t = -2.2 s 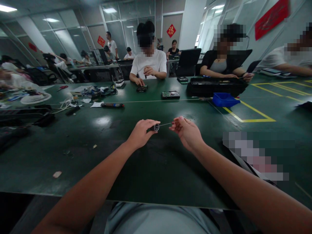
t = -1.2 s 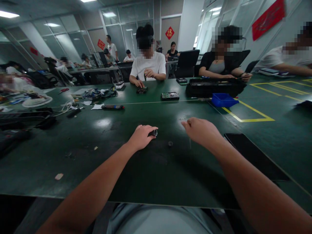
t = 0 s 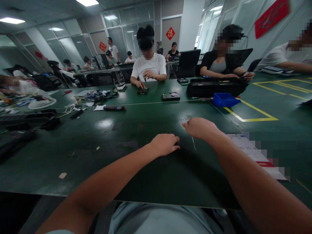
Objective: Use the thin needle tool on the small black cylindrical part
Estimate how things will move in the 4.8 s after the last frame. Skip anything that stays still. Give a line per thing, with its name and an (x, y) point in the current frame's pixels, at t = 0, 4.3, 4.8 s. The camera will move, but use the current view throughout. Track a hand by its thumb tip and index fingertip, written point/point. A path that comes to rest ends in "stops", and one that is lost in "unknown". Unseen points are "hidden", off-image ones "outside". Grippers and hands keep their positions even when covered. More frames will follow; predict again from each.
small black cylindrical part: hidden (56, 135) (129, 125)
thin needle tool with red handle: (193, 139) (177, 144) (173, 133)
left hand: (179, 148)/(177, 144) (53, 131)/(52, 128) (130, 123)/(133, 116)
right hand: (183, 123)/(188, 128) (168, 129)/(174, 138) (173, 119)/(174, 128)

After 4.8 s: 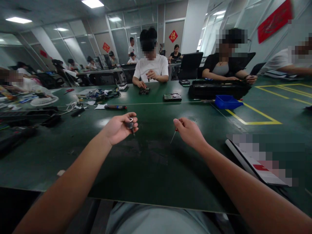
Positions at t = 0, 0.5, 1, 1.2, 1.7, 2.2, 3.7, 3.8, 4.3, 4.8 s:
small black cylindrical part: (130, 124) (158, 134) (153, 130) stops
thin needle tool with red handle: (175, 133) (172, 126) (170, 125) (170, 125) (168, 127) (169, 128) (172, 127) (172, 126) (170, 126) (168, 128)
left hand: (131, 122)/(134, 115) (156, 140)/(164, 131) (156, 134)/(159, 126) (158, 135)/(160, 126) (159, 135)/(160, 126) (159, 135)/(161, 127) (159, 136)/(162, 129) (160, 135)/(161, 128) stops
right hand: (174, 119)/(176, 128) (176, 119)/(174, 124) (177, 119)/(174, 120) (174, 121)/(172, 122) (171, 124)/(173, 128) (173, 123)/(170, 122) (178, 117)/(175, 122) (178, 117)/(175, 121) (177, 119)/(174, 121) (171, 123)/(175, 130)

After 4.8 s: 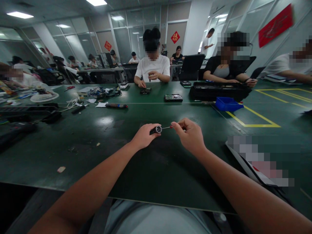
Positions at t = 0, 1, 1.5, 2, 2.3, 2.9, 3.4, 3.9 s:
right hand: (173, 123)/(176, 129) (175, 121)/(173, 123) (179, 118)/(176, 122) (177, 119)/(174, 122) (173, 121)/(177, 130) (171, 126)/(169, 129) (174, 124)/(169, 127) (172, 123)/(172, 124)

